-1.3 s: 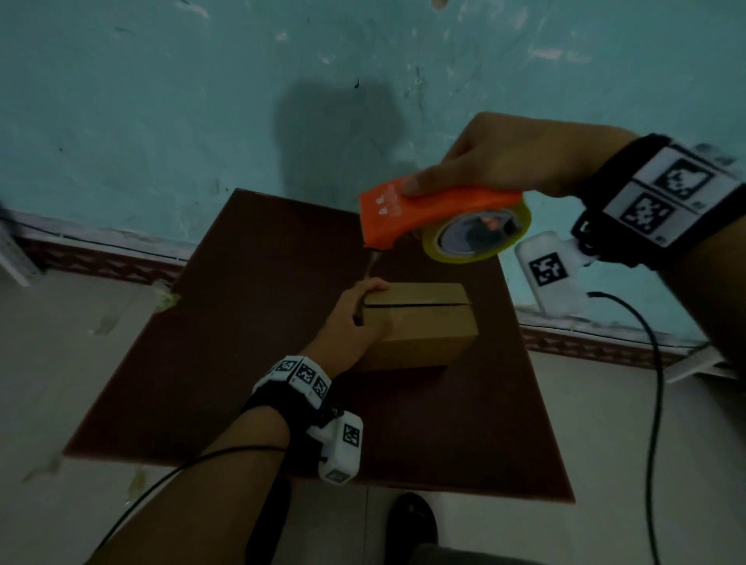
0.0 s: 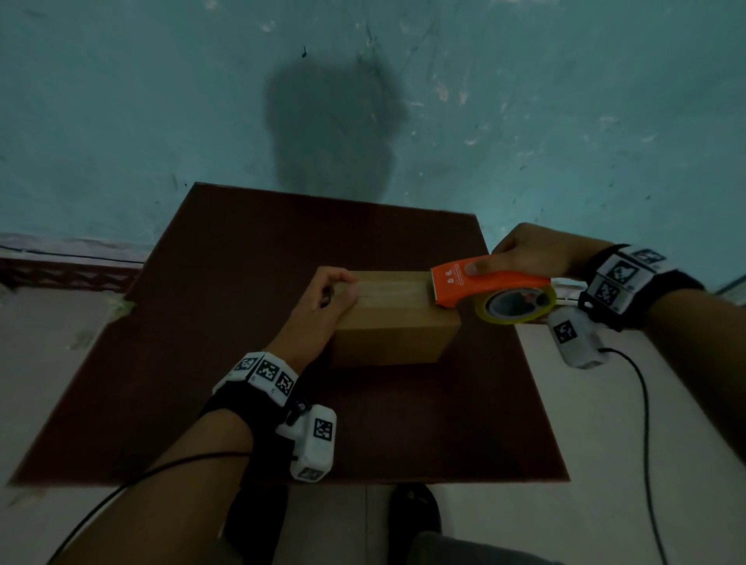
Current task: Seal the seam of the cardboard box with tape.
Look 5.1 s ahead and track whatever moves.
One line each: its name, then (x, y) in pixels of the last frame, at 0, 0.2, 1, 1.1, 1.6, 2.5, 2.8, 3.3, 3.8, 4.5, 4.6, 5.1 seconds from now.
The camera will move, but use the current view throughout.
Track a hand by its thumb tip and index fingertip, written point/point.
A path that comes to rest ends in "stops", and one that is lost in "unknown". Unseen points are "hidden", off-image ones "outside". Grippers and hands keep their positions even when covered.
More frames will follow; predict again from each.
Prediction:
small brown cardboard box: (392, 315) (394, 313) (288, 306) (284, 306) (297, 280) (314, 265) (317, 266) (316, 264) stops
orange tape cutter with tape roll: (492, 289) (492, 286) (389, 304) (386, 305) (372, 311) (389, 354) (394, 367) (386, 351) (387, 345) (383, 353) (386, 352) (457, 290)
left hand: (355, 282)/(355, 276) (358, 282)/(357, 267) (327, 276)/(318, 259) (326, 275)/(313, 260) (321, 252)/(299, 267) (322, 259)/(318, 240) (332, 264)/(318, 239) (359, 298)/(315, 239) (355, 295)/(311, 238) (358, 316)/(314, 240) (357, 316)/(313, 238) (353, 304)/(313, 241)
right hand: (468, 261)/(495, 281) (467, 260)/(492, 278) (373, 275)/(401, 308) (372, 276)/(399, 314) (371, 284)/(373, 318) (389, 327)/(381, 361) (388, 338)/(386, 375) (372, 318)/(389, 343) (370, 311)/(391, 335) (365, 326)/(384, 353) (369, 321)/(390, 347) (438, 299)/(456, 294)

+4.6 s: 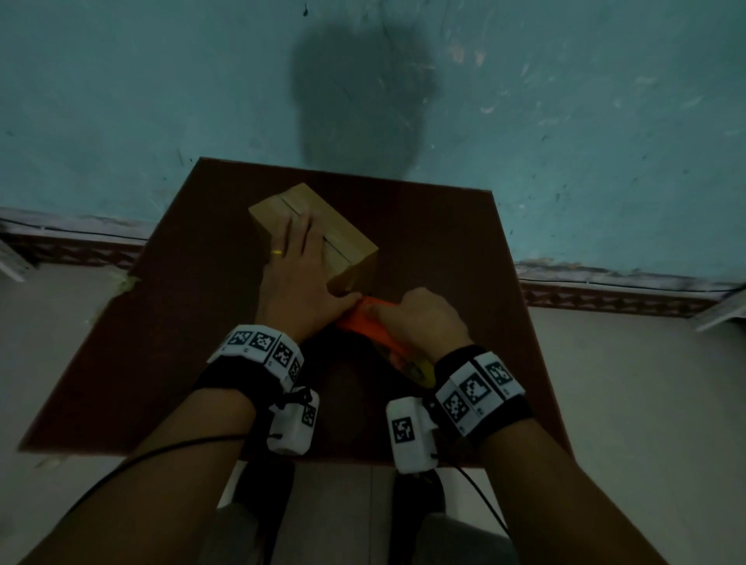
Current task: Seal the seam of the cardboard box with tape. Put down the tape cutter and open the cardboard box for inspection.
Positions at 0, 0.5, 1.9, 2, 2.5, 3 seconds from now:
small brown cardboard box: (317, 238) (316, 236) (340, 235) (343, 239) (349, 257) (356, 250)
orange tape cutter with tape roll: (385, 333) (464, 270) (480, 300) stops
left hand: (358, 295)/(313, 214) (354, 283)/(313, 217) (279, 215)/(284, 217) (278, 208)/(293, 231) (335, 261)/(285, 247) (295, 234)/(296, 242)
right hand: (370, 301)/(392, 329) (444, 280)/(464, 274) (399, 281)/(411, 234) (398, 279)/(408, 236) (373, 263)/(411, 248) (415, 247)/(420, 238)

